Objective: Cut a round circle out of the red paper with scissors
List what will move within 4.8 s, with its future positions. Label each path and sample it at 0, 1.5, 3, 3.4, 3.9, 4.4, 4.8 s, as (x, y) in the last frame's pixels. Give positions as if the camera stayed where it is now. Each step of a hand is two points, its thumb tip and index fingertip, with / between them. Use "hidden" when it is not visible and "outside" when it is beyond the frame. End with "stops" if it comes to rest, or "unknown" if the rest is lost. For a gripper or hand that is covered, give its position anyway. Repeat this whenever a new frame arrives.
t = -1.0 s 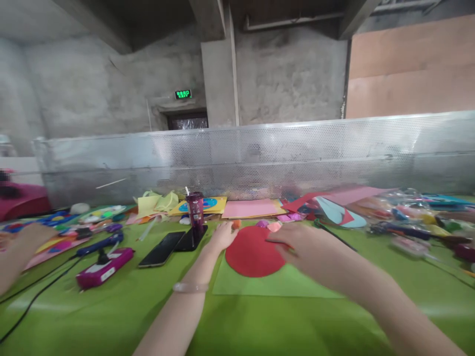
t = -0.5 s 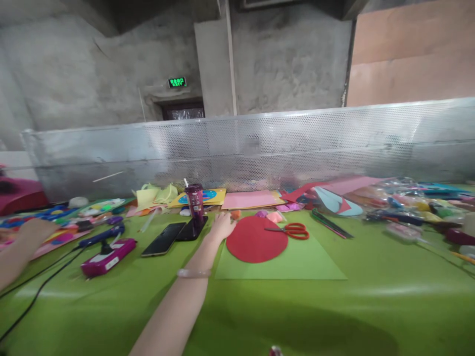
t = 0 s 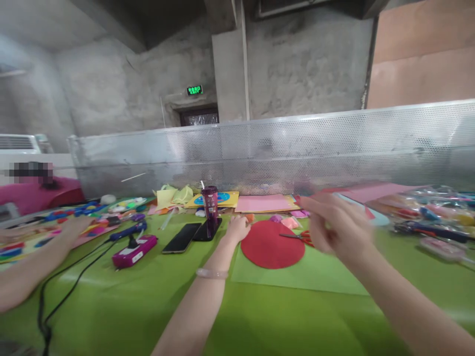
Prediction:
round red paper: (272, 244) (273, 244) (267, 215) stops
red-handled scissors: (304, 238) (306, 210) (303, 221) stops
left hand: (250, 225)/(248, 224) (262, 217)/(262, 216) (249, 204)/(247, 202) stops
right hand: (300, 214)/(288, 207) (297, 210)/(298, 211) (295, 222)/(300, 227) stops

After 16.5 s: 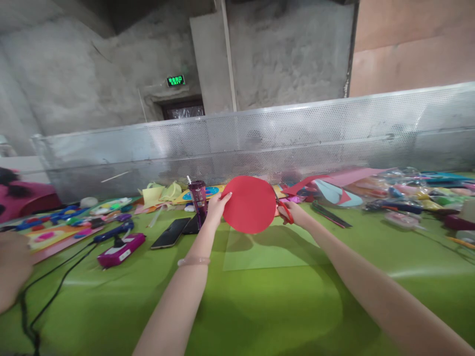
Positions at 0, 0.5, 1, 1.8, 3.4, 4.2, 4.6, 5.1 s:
round red paper: (249, 205) (249, 204) (250, 199) (250, 199) hidden (261, 210) (252, 202) (253, 201)
red-handled scissors: (284, 208) (284, 208) (284, 207) (284, 207) (286, 202) (291, 198) (287, 202) (287, 203)
right hand: (274, 209)/(282, 214) (274, 207)/(282, 215) (275, 208)/(282, 215) (275, 208)/(282, 216) (277, 199)/(281, 206) (280, 197)/(283, 200) (282, 204)/(288, 208) (279, 205)/(286, 211)

